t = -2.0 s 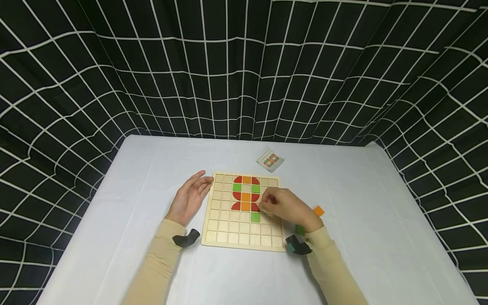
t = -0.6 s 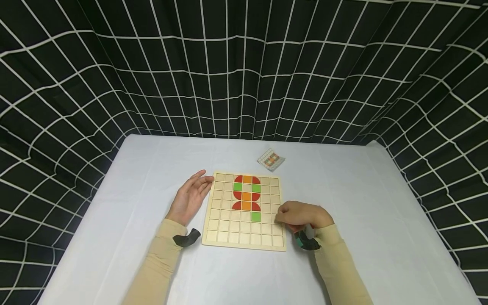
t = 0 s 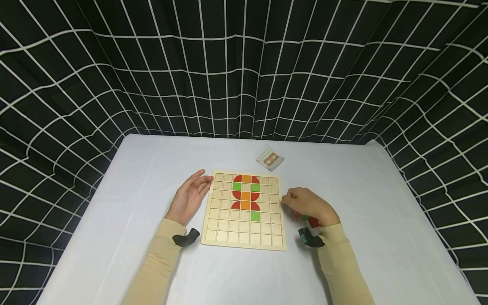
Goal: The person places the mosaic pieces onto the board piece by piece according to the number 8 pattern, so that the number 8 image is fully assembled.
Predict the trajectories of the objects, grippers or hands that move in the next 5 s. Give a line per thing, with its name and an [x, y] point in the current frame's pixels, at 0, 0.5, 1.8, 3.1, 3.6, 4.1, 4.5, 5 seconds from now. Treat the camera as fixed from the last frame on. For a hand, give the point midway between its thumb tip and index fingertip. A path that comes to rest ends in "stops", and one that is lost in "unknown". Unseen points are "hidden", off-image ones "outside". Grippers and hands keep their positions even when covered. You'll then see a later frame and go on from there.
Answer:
green square tile: [304, 218] [303, 213] hidden [296, 192] [274, 186] [249, 198] [238, 206] [234, 214]
right hand: [291, 205] [302, 205] [297, 201] [301, 192] [278, 188] [255, 202] [243, 211] [240, 218]

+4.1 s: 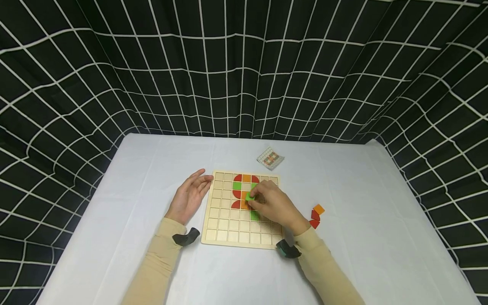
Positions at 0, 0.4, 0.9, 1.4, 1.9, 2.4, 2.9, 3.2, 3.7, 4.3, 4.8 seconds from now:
green square tile: [249, 197] [239, 206] [234, 213] stops
right hand: [255, 201] [243, 210] [240, 217] [239, 218] [240, 216] [259, 205] [304, 193] [320, 204] [328, 207] [322, 215] [321, 215]

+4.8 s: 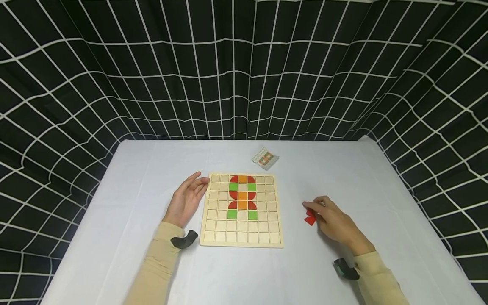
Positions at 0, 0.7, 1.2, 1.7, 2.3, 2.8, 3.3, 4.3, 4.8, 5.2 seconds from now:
red quarter-circle tile: [310, 213] [308, 214] [308, 214] [305, 215] [311, 212] [301, 209] [282, 205] [260, 207] [254, 219] [254, 221]
right hand: [316, 211] [318, 213] [316, 214] [311, 214] [312, 216] [304, 214] [289, 206] [268, 207] [262, 217] [261, 220]

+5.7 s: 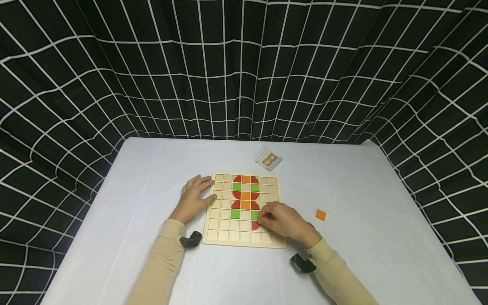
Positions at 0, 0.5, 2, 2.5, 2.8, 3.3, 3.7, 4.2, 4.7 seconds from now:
orange square tile: [320, 215] [320, 215] [320, 215] [320, 215] [320, 215] [321, 215] [319, 213] [307, 197] [285, 192]
right hand: [264, 223] [263, 224] [300, 205] [322, 202] [326, 204] [325, 214] [322, 215] [311, 200] [289, 195]

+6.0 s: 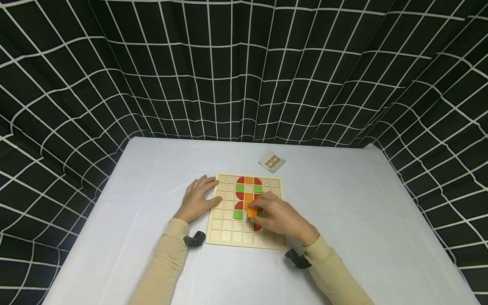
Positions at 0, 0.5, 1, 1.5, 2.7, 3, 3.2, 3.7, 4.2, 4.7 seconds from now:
orange square tile: [252, 213] [249, 219] [249, 223] stops
red quarter-circle tile: [311, 228] [311, 228] [311, 228] [311, 228] [311, 228] [311, 228] [311, 228] [311, 228] [312, 228] [293, 220]
right hand: [255, 215] [251, 223] [251, 227] [251, 228] [266, 205] [288, 205] [300, 207] [313, 218] [316, 232] [312, 231]

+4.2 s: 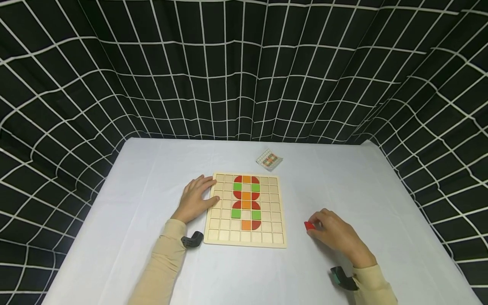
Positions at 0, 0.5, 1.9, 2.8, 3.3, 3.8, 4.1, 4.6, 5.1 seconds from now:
red quarter-circle tile: [310, 225] [290, 218] [276, 201] [244, 196] [235, 208] [233, 216] [233, 221] [235, 225] hidden
right hand: [314, 230] [310, 229] [281, 204] [251, 195] [242, 207] [240, 215] [241, 219] [241, 222] unknown

